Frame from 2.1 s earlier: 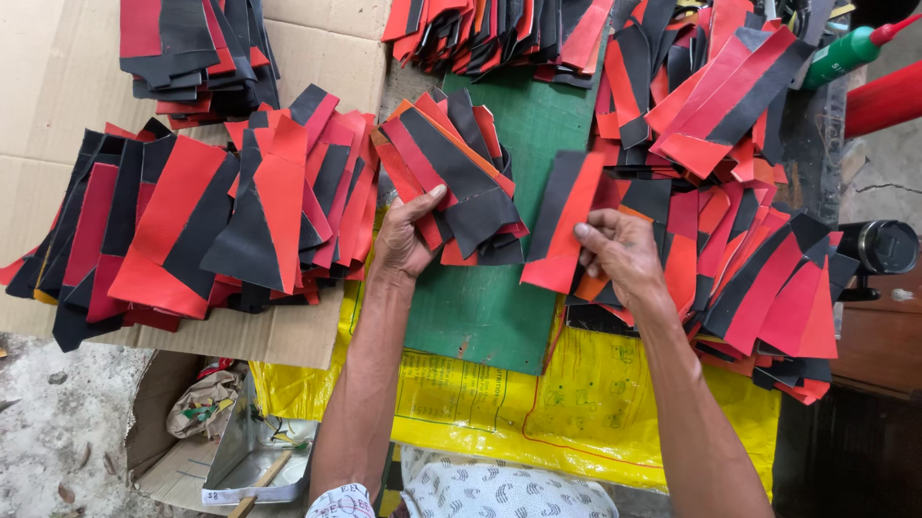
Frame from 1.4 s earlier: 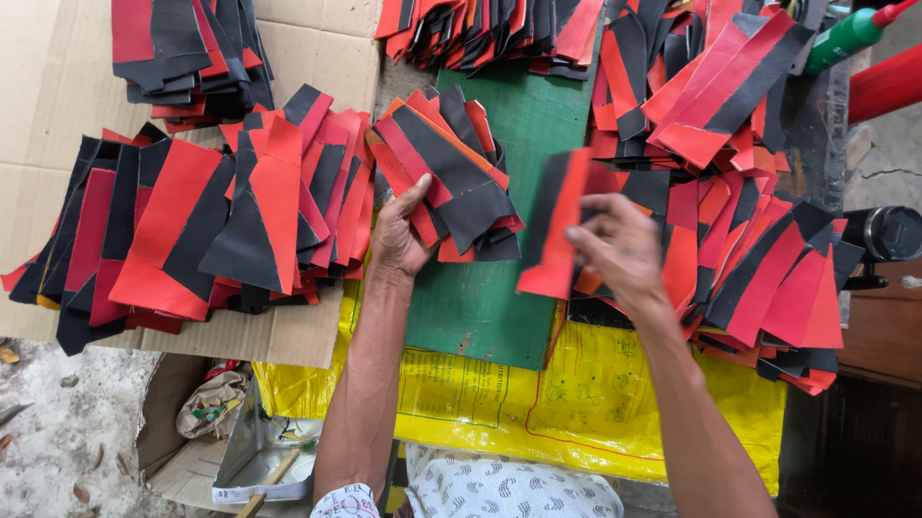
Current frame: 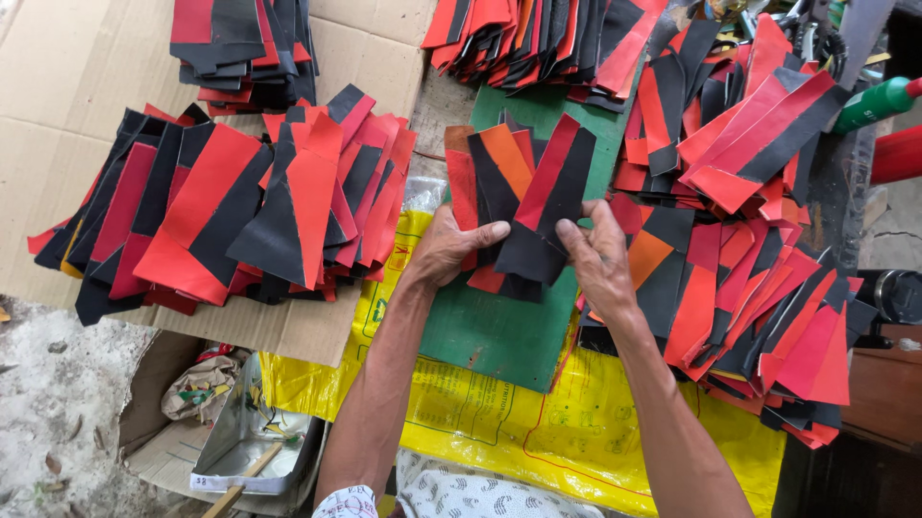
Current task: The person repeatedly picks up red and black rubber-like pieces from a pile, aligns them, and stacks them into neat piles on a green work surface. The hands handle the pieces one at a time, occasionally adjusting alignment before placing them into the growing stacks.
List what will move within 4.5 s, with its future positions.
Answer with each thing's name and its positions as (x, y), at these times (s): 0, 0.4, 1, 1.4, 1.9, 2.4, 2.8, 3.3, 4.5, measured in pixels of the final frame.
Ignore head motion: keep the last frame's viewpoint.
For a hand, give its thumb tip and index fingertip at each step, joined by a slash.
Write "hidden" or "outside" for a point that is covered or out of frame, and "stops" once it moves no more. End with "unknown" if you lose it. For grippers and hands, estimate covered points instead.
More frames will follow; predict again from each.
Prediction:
bunch of red and black rubber pieces: (493, 201) (410, 245) (258, 301) (265, 297) (231, 290) (174, 299) (171, 295) (275, 267) (472, 221)
crimson and black rubber piece with wide black end: (547, 199) (556, 181) (474, 209) (472, 208) (469, 209) (451, 176) (363, 179) hidden (323, 191)
orange and black rubber piece with red end: (500, 173) (417, 237) (247, 310) (255, 303) (217, 300) (157, 321) (150, 315) (282, 261) (485, 213)
red and black rubber piece with brown tip: (461, 184) hidden hidden hidden hidden hidden hidden hidden (440, 187)
left hand: (504, 229)/(502, 200) (425, 279)/(410, 229) (278, 350)/(231, 286) (283, 345)/(245, 284) (250, 343)/(208, 282) (206, 364)/(158, 301) (200, 361)/(147, 294) (295, 320)/(255, 254) (468, 234)/(444, 209)
right hand: (559, 219)/(563, 209) (564, 247)/(570, 196) (495, 242)/(510, 234) (487, 258)/(498, 237) (489, 259)/(502, 211) (504, 233)/(515, 181) (398, 188)/(414, 132) (416, 256)/(412, 235) (490, 247)/(506, 215)

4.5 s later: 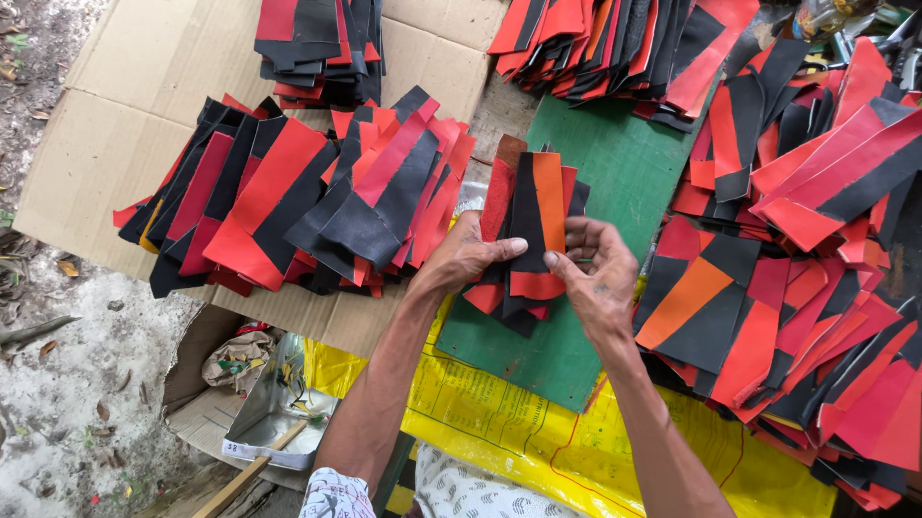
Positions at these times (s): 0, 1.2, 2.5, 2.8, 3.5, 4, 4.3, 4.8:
bunch of red and black rubber pieces: (527, 230) (551, 222) (550, 212) (549, 210) (547, 212) (550, 214) (549, 210) (541, 213)
orange and black rubber piece with red end: (539, 223) (877, 176) stops
black rubber piece with red wedge stripe: hidden (566, 218) (558, 205) (560, 209) outside (837, 62) (791, 94) (777, 122)
red and black rubber piece with brown tip: (498, 194) (515, 185) (512, 182) (512, 180) (513, 178) (516, 182) stops
left hand: (524, 243)/(499, 216) (554, 234)/(541, 188) (538, 219)/(543, 195) (534, 213)/(541, 194) (541, 229)/(543, 205) (548, 228)/(547, 205) (543, 225)/(535, 202) (550, 229)/(540, 205)
right hand: (544, 257)/(564, 227) (790, 157)/(797, 140) (657, 84)/(666, 63) (590, 234)/(596, 211) (890, 177)/outside (836, 100)/(859, 70) (750, 159)/(776, 136) (586, 196)/(619, 176)

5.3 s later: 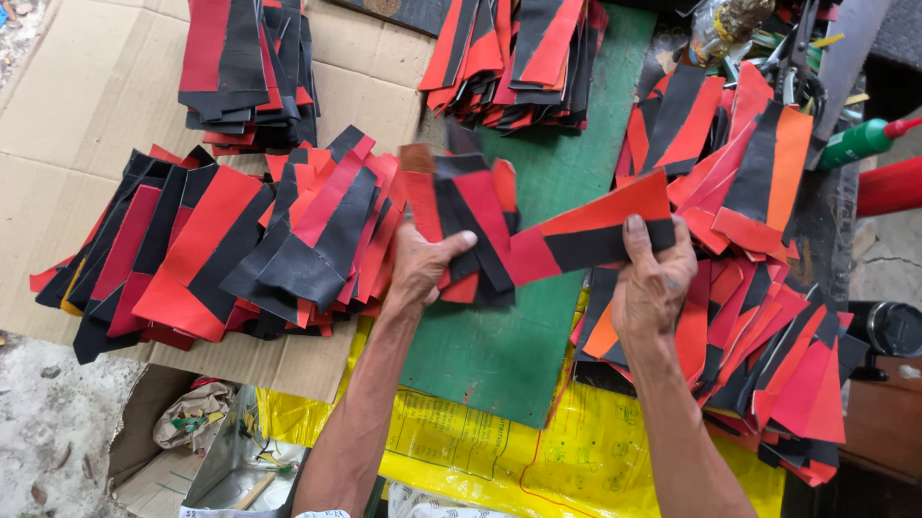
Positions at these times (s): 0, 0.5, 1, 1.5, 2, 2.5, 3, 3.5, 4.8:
bunch of red and black rubber pieces: (458, 223) (397, 228) (376, 261) (431, 297) (490, 288) (494, 278) (500, 283) (509, 290) (447, 303)
red and black rubber piece with crimson end: (594, 230) (564, 232) (527, 282) (521, 280) (563, 273) (563, 273) (563, 273) (563, 273) (560, 280)
red and black rubber piece with brown tip: (421, 201) (330, 226) (315, 258) (400, 281) (457, 263) (466, 250) (475, 253) (483, 258) (419, 274)
black rubber piece with crimson center stripe: (480, 223) (421, 236) (400, 272) (444, 307) (504, 294) (507, 282) (514, 289) (523, 296) (455, 312)
left hand: (472, 234)/(442, 199) (411, 263)/(387, 212) (383, 297)/(369, 247) (426, 307)/(435, 263) (484, 292)/(494, 261) (488, 282)/(500, 255) (495, 286)/(509, 261) (503, 293)/(516, 266) (443, 314)/(461, 267)
right hand: (632, 221)/(642, 216) (592, 234)/(609, 215) (554, 347)/(548, 327) (526, 356)/(534, 327) (536, 339)/(550, 311) (588, 328)/(581, 312) (581, 330)/(579, 313) (586, 328)/(586, 309) (554, 343)/(558, 301)

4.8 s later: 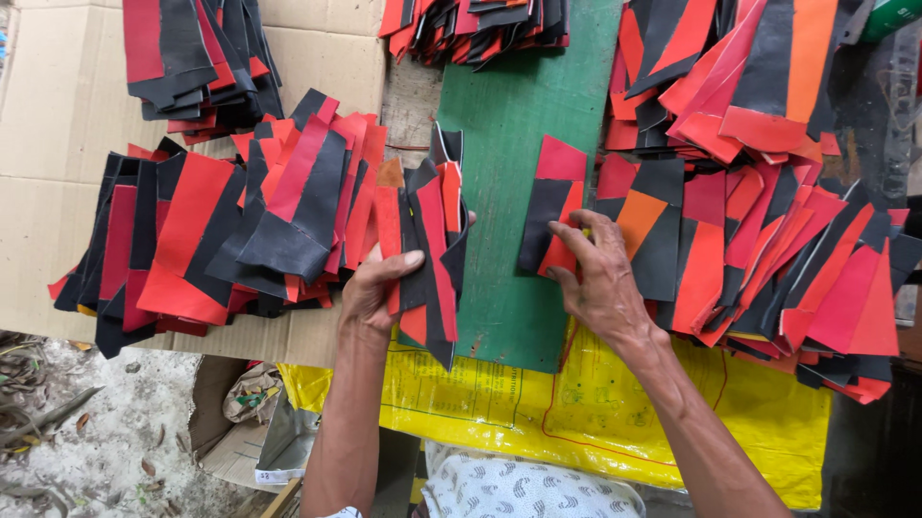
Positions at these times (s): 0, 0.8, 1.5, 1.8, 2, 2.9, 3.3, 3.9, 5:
bunch of red and black rubber pieces: (424, 248) (383, 251) (460, 232) (479, 226) (490, 216) (491, 217) (495, 219) (455, 203) (446, 209)
red and black rubber piece with crimson end: (552, 207) (546, 168) (531, 216) (556, 208) (556, 208) (564, 204) (565, 203) (562, 196) (568, 203)
red and black rubber piece with brown tip: (389, 220) (321, 226) (422, 211) (446, 204) (458, 194) (462, 194) (466, 193) (420, 186) (396, 193)
black rubber piece with crimson center stripe: (434, 256) (390, 267) (473, 235) (493, 226) (505, 216) (507, 217) (511, 219) (467, 209) (460, 215)
left hand: (416, 260)/(438, 208) (371, 272)/(387, 217) (450, 239)/(464, 202) (470, 228)/(485, 199) (481, 221)/(495, 194) (484, 222)/(498, 190) (487, 222)/(501, 192) (445, 213)/(458, 180) (439, 225)/(444, 180)
right hand: (554, 276)/(552, 231) (554, 171)/(561, 144) (572, 259)/(554, 221) (592, 248)/(571, 212) (609, 235)/(587, 203) (563, 288)/(578, 211) (567, 286)/(580, 211) (559, 247)/(580, 207) (571, 180)/(594, 142)

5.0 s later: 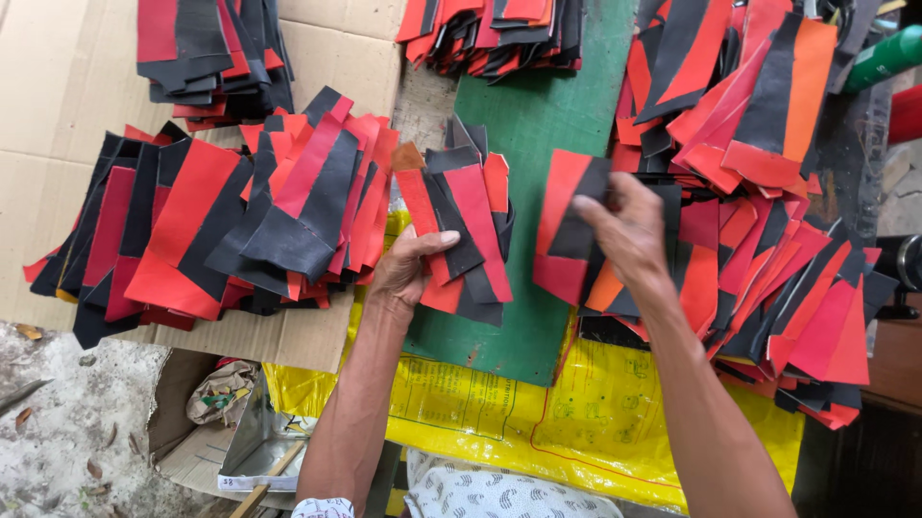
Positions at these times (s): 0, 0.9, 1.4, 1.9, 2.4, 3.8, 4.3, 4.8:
bunch of red and black rubber pieces: (457, 223) (481, 199) (495, 227) (498, 187) (504, 181) (499, 163) (451, 151) (435, 201)
red and black rubber piece with crimson end: (571, 226) (654, 284) stops
red and black rubber piece with brown tip: (418, 204) (448, 195) (814, 3) (733, 56) (719, 56) stops
black rubber piece with crimson center stripe: (473, 230) (482, 188) (501, 227) (503, 178) (514, 161) (760, 103) stops
tapered red and black rubber piece: hidden hidden hidden hidden hidden (523, 216) (525, 245) (536, 237)
crimson and black rubber piece with rounded red end: hidden hidden hidden hidden hidden (498, 155) (458, 156) (445, 212)
left hand: (450, 238)/(455, 196) (472, 211)/(491, 203) (492, 236)/(505, 192) (480, 174)/(504, 161) (503, 177)/(513, 140) (500, 187)/(498, 152) (469, 174)/(447, 136) (434, 194)/(432, 166)
right hand: (576, 204)/(599, 172) (462, 255)/(487, 196) (801, 60)/(805, 28) (703, 103)/(724, 71) (508, 188)/(537, 154) (544, 256)/(559, 232) (563, 260)/(583, 244) (567, 306)/(577, 275)

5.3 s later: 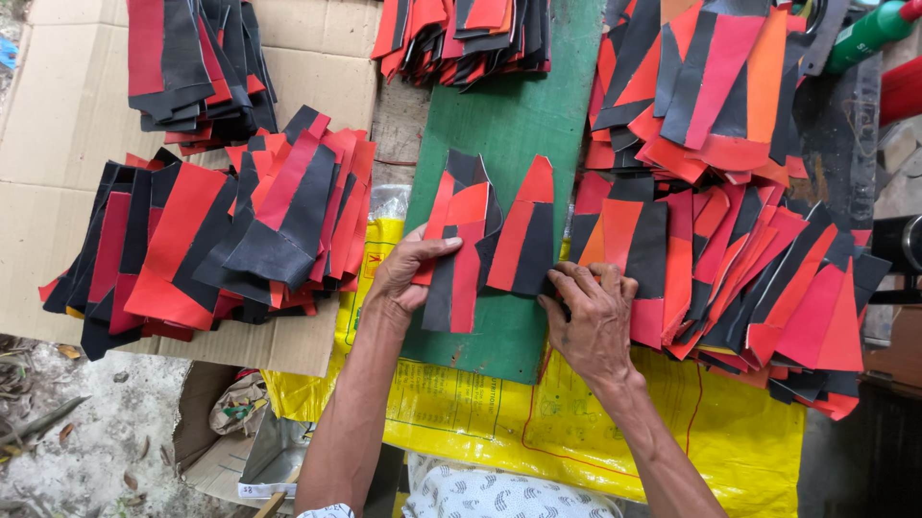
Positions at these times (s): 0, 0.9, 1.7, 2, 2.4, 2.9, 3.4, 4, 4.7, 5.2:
bunch of red and black rubber pieces: (458, 237) (455, 241) (466, 255) (428, 218) (447, 208) (452, 196) (467, 195) (475, 194) (418, 179) (333, 209)
tapered red and black rubber piece: (526, 233) (533, 239) (540, 237) (537, 236) (536, 255) (569, 8) hidden hidden hidden hidden
crimson and black rubber piece with rounded red end: (457, 259) (450, 264) (464, 279) (433, 239) (451, 224) (460, 210) (470, 212) (479, 223) (542, 216) (483, 220)
left hand: (454, 239)/(467, 216) (447, 246)/(464, 218) (462, 260)/(477, 231) (426, 233)/(439, 207) (410, 202)/(431, 191) (427, 185)/(446, 172) (456, 188)/(472, 179) (443, 173)/(482, 175) (423, 195)/(415, 167) (347, 239)/(343, 203)
right hand: (546, 302)/(553, 273) (563, 300)/(559, 275) (555, 306)/(556, 276) (557, 268)/(572, 231) (525, 267)/(575, 205) outside (510, 217)/(521, 187) (483, 242)/(508, 198) (557, 230)/(566, 198) (543, 253)/(531, 244)

